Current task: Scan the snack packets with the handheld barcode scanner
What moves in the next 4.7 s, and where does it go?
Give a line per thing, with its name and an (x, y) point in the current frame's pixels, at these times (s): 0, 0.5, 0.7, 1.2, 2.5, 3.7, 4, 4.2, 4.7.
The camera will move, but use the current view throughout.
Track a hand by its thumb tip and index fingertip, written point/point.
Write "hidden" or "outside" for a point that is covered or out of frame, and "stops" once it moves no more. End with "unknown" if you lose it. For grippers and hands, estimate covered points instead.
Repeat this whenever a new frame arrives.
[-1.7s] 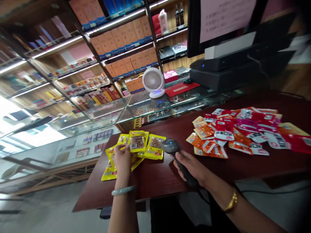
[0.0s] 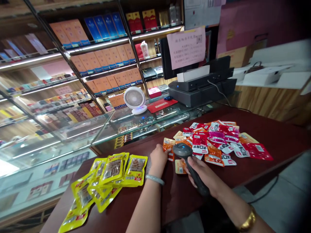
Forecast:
handheld barcode scanner: (189, 164) (176, 153) (176, 153) (194, 159) (184, 174) (200, 179) (199, 181) (196, 182) (181, 185)
orange snack packet: (169, 148) (163, 144) (160, 144) hidden (141, 154) stops
orange snack packet: hidden hidden hidden (180, 149) (167, 141) (149, 152) (149, 152) (149, 152) hidden
orange snack packet: (181, 166) (181, 166) (181, 166) (181, 166) (181, 166) (181, 166) (185, 173) (171, 156) (165, 152)
left hand: (169, 149)/(163, 149) (164, 146)/(160, 146) (161, 144)/(157, 144) (159, 144)/(156, 142) (159, 143)/(158, 142) (175, 158)/(171, 154) (185, 170)/(183, 161) (169, 153)/(167, 152) (161, 149)/(159, 148)
right hand: (188, 156)/(186, 164) (174, 144)/(173, 151) (175, 144)/(173, 151) (192, 151)/(188, 155) (183, 166)/(183, 174) (198, 170)/(196, 177) (198, 172)/(193, 178) (194, 173)/(192, 179) (179, 175)/(178, 181)

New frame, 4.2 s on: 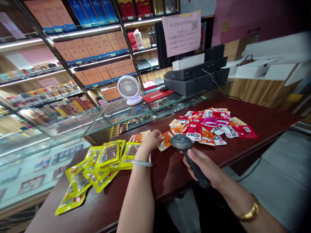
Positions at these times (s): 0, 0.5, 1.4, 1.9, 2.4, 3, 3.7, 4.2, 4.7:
handheld barcode scanner: (189, 157) (176, 161) (192, 151) (191, 151) (176, 150) (188, 149) (196, 145) (191, 142) (194, 140)
orange snack packet: (166, 140) (161, 136) (148, 131) stops
orange snack packet: (177, 129) (177, 129) (177, 129) (171, 129) (159, 142) (147, 140) (144, 141) stops
left hand: (164, 138)/(162, 138) (156, 135)/(155, 135) (171, 134)/(169, 135) (166, 140)/(163, 138) (158, 148)/(152, 148) (147, 142)/(139, 139) (173, 125)/(171, 125) (161, 127)/(160, 124) (171, 125)/(168, 126)
right hand: (188, 149)/(186, 156) (173, 152)/(173, 159) (188, 148)/(186, 153) (188, 147)/(187, 153) (173, 143)/(171, 148) (186, 142)/(183, 147) (194, 138)/(191, 143) (189, 135)/(184, 139) (191, 132)/(190, 139)

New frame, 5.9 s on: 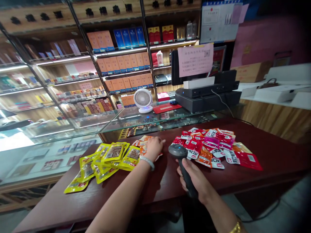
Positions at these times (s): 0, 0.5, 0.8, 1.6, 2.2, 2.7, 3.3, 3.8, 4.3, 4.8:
handheld barcode scanner: (183, 166) (191, 164) (186, 163) (198, 170) (204, 172) (193, 171) (188, 176) (196, 175) (193, 175) (182, 178)
orange snack packet: (158, 154) (147, 150) (147, 150) (147, 150) hidden hidden hidden hidden hidden hidden
red and white snack packet: (178, 142) (173, 143) (167, 151) (162, 151) (157, 151) (157, 151) (157, 151) (157, 151) (157, 151) hidden
red and white snack packet: hidden hidden hidden (181, 148) (184, 150) (175, 156) (159, 161) (148, 164) stops
red and white snack packet: hidden hidden hidden hidden hidden hidden (182, 146) (183, 146) (182, 145) (167, 150)
left hand: (163, 141)/(160, 142) (171, 148)/(166, 143) (166, 156)/(161, 152) (170, 150)/(165, 146) (184, 156)/(179, 150) (173, 163)/(168, 156) (160, 154)/(155, 146) (177, 148)/(175, 145) (178, 147)/(175, 144) (163, 145)/(165, 149)
right hand: (183, 158)/(179, 164) (190, 156)/(185, 159) (186, 154)/(180, 158) (198, 162)/(191, 164) (204, 163)/(199, 167) (192, 164)/(188, 169) (188, 167)/(186, 175) (195, 167)/(192, 173) (193, 164)/(187, 170) (182, 168)/(178, 172)

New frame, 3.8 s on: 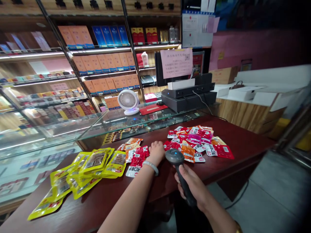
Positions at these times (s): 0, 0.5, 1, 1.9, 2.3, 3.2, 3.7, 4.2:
handheld barcode scanner: (180, 172) (178, 173) (167, 178) (159, 182) (181, 180) (171, 184) (172, 183) (196, 180)
red and white snack packet: (168, 146) (167, 145) (152, 152) (127, 158) (129, 160) hidden hidden hidden
red and white snack packet: hidden hidden (173, 151) (173, 151) (173, 151) (154, 155) (140, 159) (140, 159)
left hand: (164, 148)/(163, 146) (165, 147)/(162, 144) (150, 147)/(152, 150) (125, 152)/(125, 151) (168, 150)/(163, 146) unknown
right hand: (179, 164)/(177, 171) (177, 162)/(173, 168) (167, 167)/(164, 172) (157, 172)/(156, 178) (178, 170)/(177, 176) (168, 175)/(168, 182) (170, 174)/(171, 183) (193, 170)/(191, 176)

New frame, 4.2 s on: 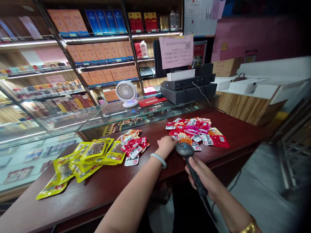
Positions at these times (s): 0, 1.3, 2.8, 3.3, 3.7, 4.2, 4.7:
handheld barcode scanner: (190, 165) (165, 156) (170, 139) (165, 148) (174, 147) (185, 145) (182, 145)
orange snack packet: (184, 138) hidden (141, 141) stops
red and white snack packet: hidden (172, 137) (157, 133) (135, 137) (132, 137) stops
right hand: (188, 156)/(186, 162) (163, 147)/(162, 153) (166, 133)/(167, 138) (160, 142)/(163, 147) (168, 141)/(170, 145) (179, 138)/(181, 143) (176, 138)/(178, 143)

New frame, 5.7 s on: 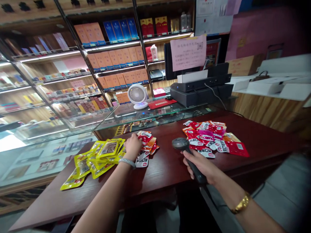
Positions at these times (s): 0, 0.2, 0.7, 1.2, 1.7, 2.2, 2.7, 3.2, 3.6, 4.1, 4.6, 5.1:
handheld barcode scanner: (189, 159) (195, 158) (206, 157) (198, 156) (191, 154) (204, 153) (206, 151) (201, 146) (204, 150) (206, 150) (207, 150) (203, 156)
red and white snack packet: (144, 137) (153, 140) (160, 133) (160, 133) (160, 133) hidden hidden hidden hidden hidden hidden hidden
red and white snack packet: hidden hidden (187, 143) (173, 144) (165, 141) (148, 138) stops
red and white snack packet: hidden hidden hidden hidden hidden (189, 136) (188, 137) (182, 138) (159, 141) (166, 140) (166, 140) hidden
orange snack packet: hidden hidden hidden hidden hidden hidden hidden hidden (188, 130) (188, 130) (186, 135) (182, 135)
left hand: (141, 138)/(137, 136) (154, 138)/(150, 133) (187, 147)/(181, 139) (168, 147)/(164, 140) (159, 140)/(157, 137) (170, 134)/(164, 133) (188, 140)/(180, 137) (180, 142)/(173, 137) (157, 141)/(154, 139) (190, 142)/(188, 131) (185, 143)/(179, 140) (176, 137)/(175, 137)
right hand: (183, 151)/(184, 155) (190, 151)/(193, 157) (201, 150)/(201, 154) (192, 147)/(193, 152) (186, 146)/(185, 150) (199, 145)/(197, 149) (201, 142)/(202, 148) (196, 138)/(195, 142) (200, 142)/(198, 147) (201, 142)/(201, 147) (201, 142)/(202, 148) (198, 148)/(197, 152)

